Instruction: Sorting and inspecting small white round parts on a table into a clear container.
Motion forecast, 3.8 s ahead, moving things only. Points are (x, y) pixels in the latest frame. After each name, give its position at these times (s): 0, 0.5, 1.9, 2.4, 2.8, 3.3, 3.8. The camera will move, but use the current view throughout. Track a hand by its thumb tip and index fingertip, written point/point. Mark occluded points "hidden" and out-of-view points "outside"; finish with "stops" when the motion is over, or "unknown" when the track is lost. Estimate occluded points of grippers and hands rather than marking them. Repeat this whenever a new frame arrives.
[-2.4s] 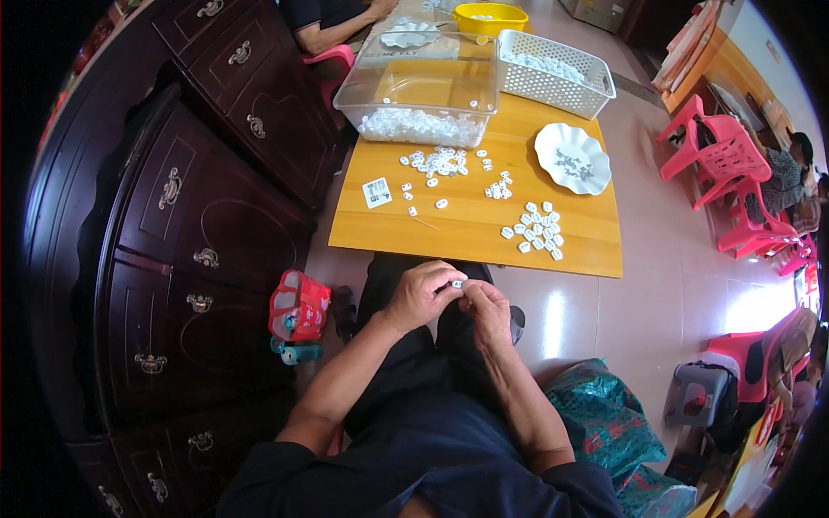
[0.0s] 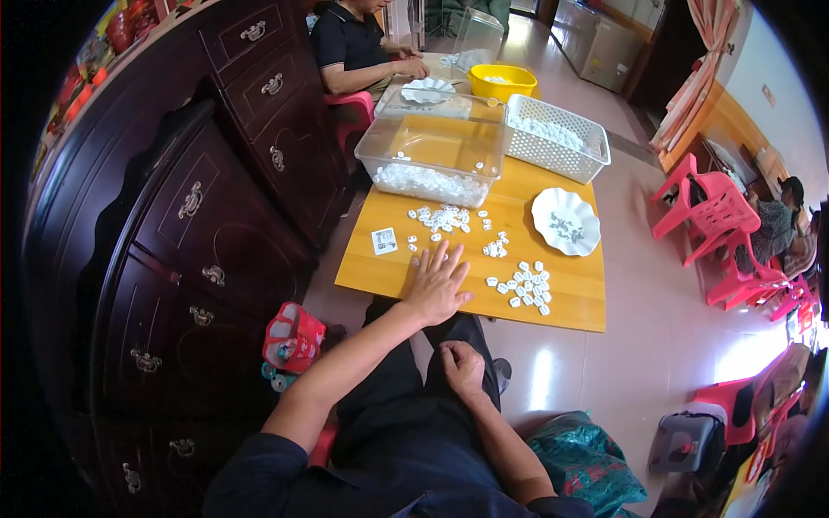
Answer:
small white plastic insert: (416, 260) (416, 260) hidden (433, 310) (431, 317) (436, 318) (459, 311)
left hand: (469, 295)/(465, 260) (442, 314)/(445, 302) (397, 303)/(395, 300) (416, 304)/(417, 303) (424, 312)/(425, 312) (429, 314)/(429, 317) (428, 262)/(433, 249)
right hand: (446, 348)/(445, 346) (449, 342)/(449, 340) (419, 253)/(428, 254) (438, 310)/(436, 309) (437, 318)/(436, 315) (438, 319)/(439, 316) (462, 313)/(462, 310)

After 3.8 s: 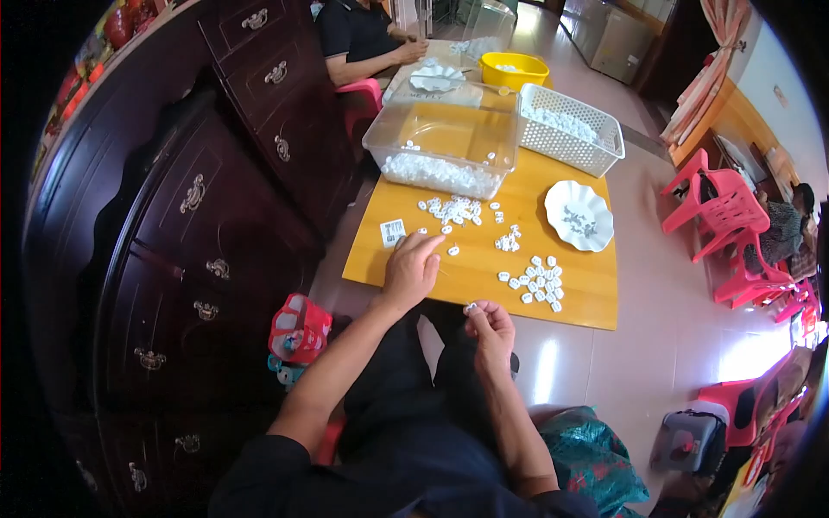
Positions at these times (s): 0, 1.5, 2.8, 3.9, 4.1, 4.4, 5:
white oval plastic shell: (447, 229) (448, 304) (461, 313) (457, 319) (462, 319) (473, 317) (494, 274)
left hand: (439, 256)/(444, 242) (445, 301)/(452, 297) (454, 315)/(459, 306) (461, 325)/(463, 310) (466, 324)/(468, 310) (475, 323)/(479, 308) (488, 280)/(489, 264)
right hand: (473, 309)/(473, 306) (466, 316)/(465, 312) (468, 318)/(466, 316) (469, 317)/(460, 319) (473, 317)/(463, 319) stops

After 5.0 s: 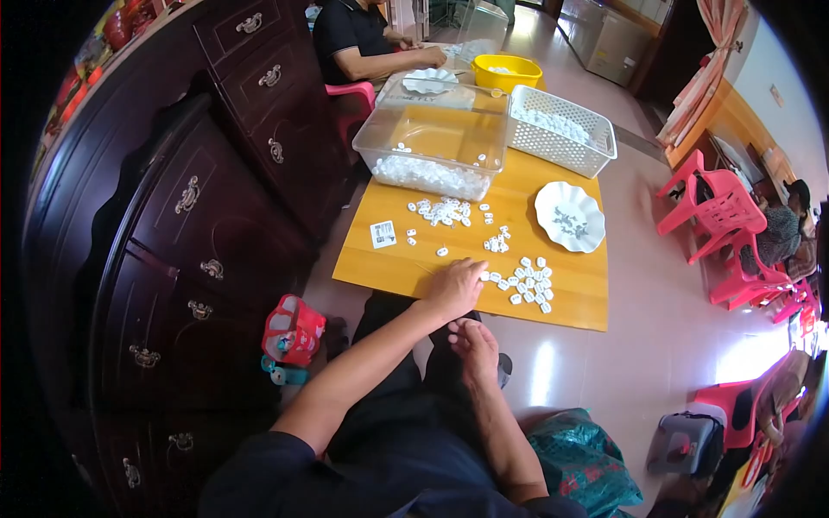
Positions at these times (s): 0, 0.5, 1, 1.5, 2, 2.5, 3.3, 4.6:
left hand: (479, 282)/(480, 266) (438, 266)/(440, 247) (447, 266)/(443, 247) (456, 311)/(455, 291) (449, 318)/(445, 317) (436, 315)/(433, 314) (438, 311)/(442, 314) (440, 313)/(441, 312)
right hand: (471, 321)/(460, 321) (465, 322)/(455, 323) (467, 322)/(457, 322) (477, 313)/(466, 314) (496, 246)/(498, 243) (485, 244)/(484, 244) (450, 319)/(449, 309) (448, 322)/(454, 318)

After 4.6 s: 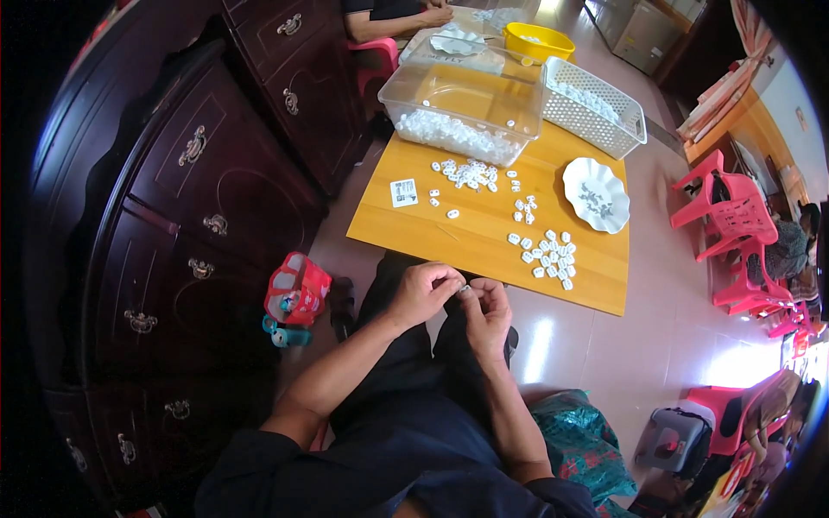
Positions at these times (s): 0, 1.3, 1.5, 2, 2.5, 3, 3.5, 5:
small white plastic insert: (464, 287) (490, 282) (477, 285) (467, 288) (468, 289) (467, 290) (467, 290) hidden
white oval plastic shell: (453, 214) (464, 250) (455, 267) (457, 282) (458, 284) (458, 283) (459, 285) (467, 293)
left hand: (459, 280)/(460, 279) (458, 248)/(465, 242) (450, 263)/(460, 259) (451, 277)/(458, 273) (453, 278)/(460, 276) (454, 278)/(461, 277) (456, 279)/(462, 278) (468, 298)/(477, 278)
right hand: (466, 290)/(472, 287) (494, 286)/(496, 283) (481, 289)/(483, 284) (471, 292)/(473, 286) (471, 293)/(473, 287) (470, 293)/(472, 288) (471, 295)/(473, 289) (480, 292)/(471, 291)

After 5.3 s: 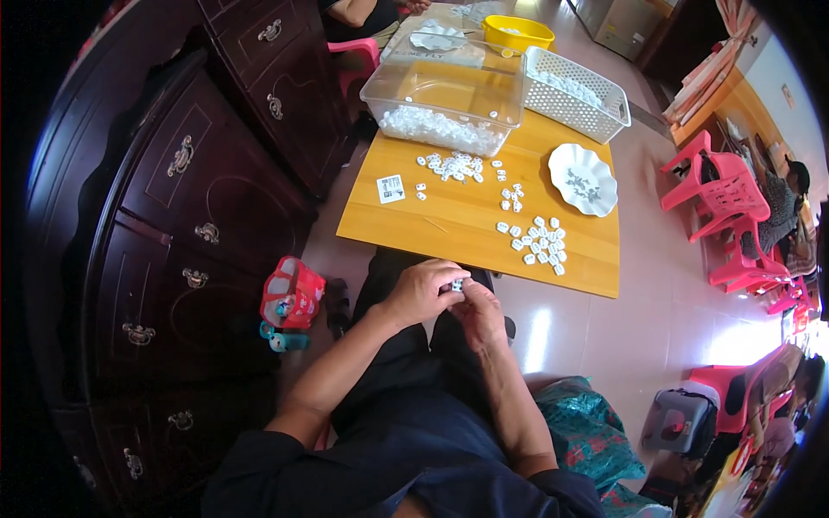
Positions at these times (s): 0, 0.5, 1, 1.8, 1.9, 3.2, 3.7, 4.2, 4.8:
white oval plastic shell: (456, 284) (456, 283) (464, 278) (500, 237) stops
left hand: (460, 293)/(465, 273) (458, 291)/(461, 276) (464, 286)/(467, 270) (460, 206)/(460, 184) (460, 205)/(460, 184) (462, 205)/(457, 206) (453, 200)/(446, 196) (420, 254)/(420, 253) (397, 253)/(399, 252)
right hand: (468, 282)/(456, 281) (468, 281)/(459, 290) (474, 276)/(460, 283) (449, 304)/(452, 302) (450, 303)/(452, 302) (447, 302)/(450, 299) (448, 301)/(450, 299) (453, 269)/(453, 267) (426, 194)/(434, 194)

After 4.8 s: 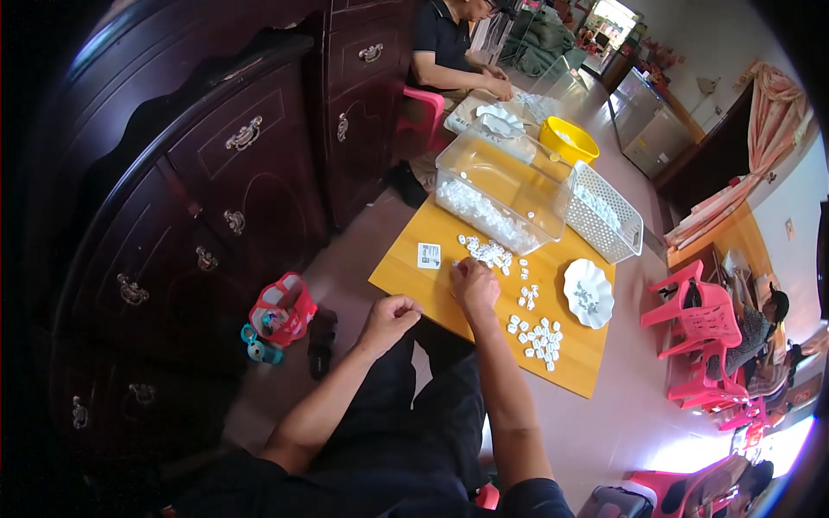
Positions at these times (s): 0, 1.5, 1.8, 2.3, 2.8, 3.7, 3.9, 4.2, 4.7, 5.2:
small white plastic insert: hidden (462, 349) (459, 347) (463, 346) (483, 351) (486, 351) (487, 353) (482, 351) (469, 348) (468, 347)
white oval plastic shell: hidden hidden hidden hidden hidden (473, 291) (476, 297) (464, 331) (451, 327) (455, 338)
left hand: (417, 315)/(419, 314) (451, 344)/(458, 333) (453, 342)/(457, 335) (455, 340)/(462, 330) (473, 288)/(482, 270) (474, 291)/(474, 288) (476, 299)/(477, 299) (464, 330)/(469, 328) (450, 329)/(454, 328) (452, 341)/(459, 332)
right hand: (456, 269)/(462, 270) (461, 351)/(461, 346) (458, 348)/(457, 346) (464, 347)/(463, 343) (482, 352)/(483, 348) (486, 354)/(486, 350) (487, 354)/(487, 350) (483, 352)/(482, 348) (472, 350)/(472, 347) (470, 349)/(470, 346)

